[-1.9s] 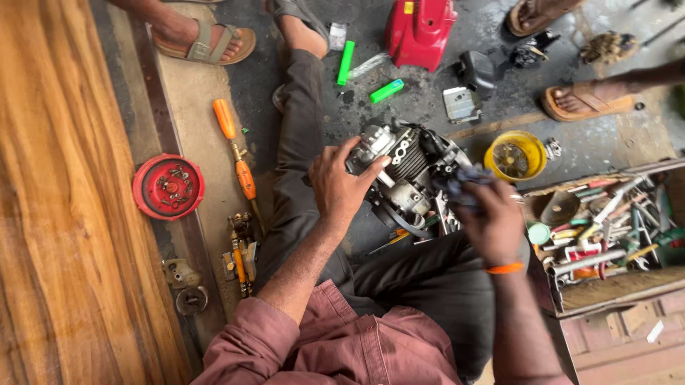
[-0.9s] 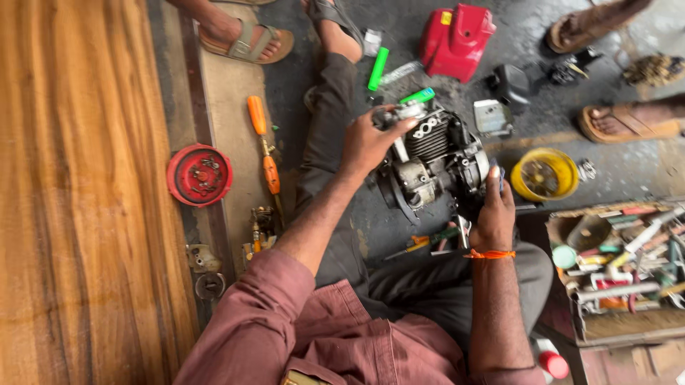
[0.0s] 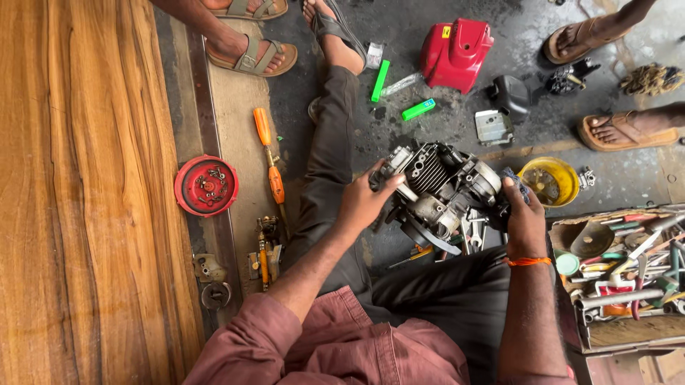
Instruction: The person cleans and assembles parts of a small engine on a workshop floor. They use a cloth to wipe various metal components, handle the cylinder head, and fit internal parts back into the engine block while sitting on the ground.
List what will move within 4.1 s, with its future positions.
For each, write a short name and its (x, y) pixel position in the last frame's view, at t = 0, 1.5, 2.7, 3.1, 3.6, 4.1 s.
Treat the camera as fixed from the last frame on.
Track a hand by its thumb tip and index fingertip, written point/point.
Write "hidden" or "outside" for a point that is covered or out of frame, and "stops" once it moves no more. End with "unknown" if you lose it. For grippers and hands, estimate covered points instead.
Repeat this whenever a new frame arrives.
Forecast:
small metal engine block: (441, 192) (435, 174) stops
dark blue cloth rag: (514, 188) hidden (386, 245) stops
grey slotted plastic engine cover: hidden (399, 243) (434, 220) (463, 217) (459, 210) (484, 215)
left hand: (399, 177)/(385, 161) (399, 201)/(405, 194) (426, 203)/(424, 196) (464, 220)/(473, 185) (435, 214)/(442, 183) (440, 224)/(444, 180)
right hand: (510, 182)/(505, 180) (418, 261)/(419, 234) (445, 260)/(444, 243) (487, 229)/(490, 214) (484, 232)/(499, 221) (474, 236)/(491, 219)

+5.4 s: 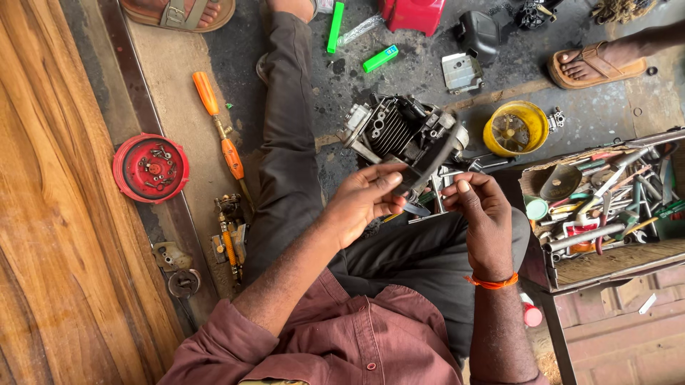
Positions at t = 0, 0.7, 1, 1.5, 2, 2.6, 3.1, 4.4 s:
grey slotted plastic engine cover: (430, 163) (427, 154) (426, 157) (431, 155) (441, 159) (455, 179) (450, 182) (433, 156)
left hand: (393, 174)/(403, 168) (403, 182)/(406, 170) (402, 185)/(395, 158) (407, 190)/(400, 160) (408, 194)/(397, 157) (415, 212)/(417, 182) (403, 201)/(406, 176) (392, 173)/(403, 190)
right hand: (463, 183)/(457, 180) (451, 142)/(444, 125) (456, 147)/(443, 131) (464, 147)/(451, 133) (477, 163)/(463, 139) (490, 188)/(479, 161) (469, 203)/(482, 168) (447, 158)/(467, 112)

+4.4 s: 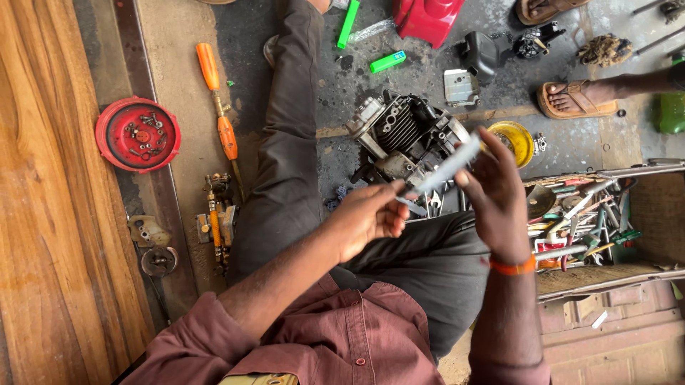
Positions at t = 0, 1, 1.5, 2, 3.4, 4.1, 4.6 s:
grey slotted plastic engine cover: (441, 173) (423, 154) (426, 151) stops
left hand: (396, 185)/(404, 204) (388, 166)/(386, 168) (412, 181)/(408, 167) (415, 179)/(409, 164) (410, 186)/(405, 169) (406, 184)/(404, 156) (410, 187)/(409, 150)
right hand: (457, 177)/(482, 132) (442, 153)/(451, 148) (445, 154)/(449, 147) (446, 155)/(451, 146) (445, 156)/(452, 150) (445, 157)/(452, 148) (452, 160)/(460, 147)

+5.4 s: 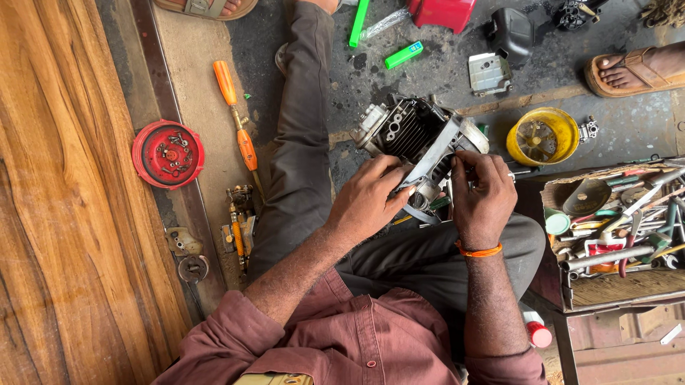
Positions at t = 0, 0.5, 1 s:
left hand: (411, 192)/(407, 168) (404, 197)/(397, 152) (395, 203)/(386, 162)

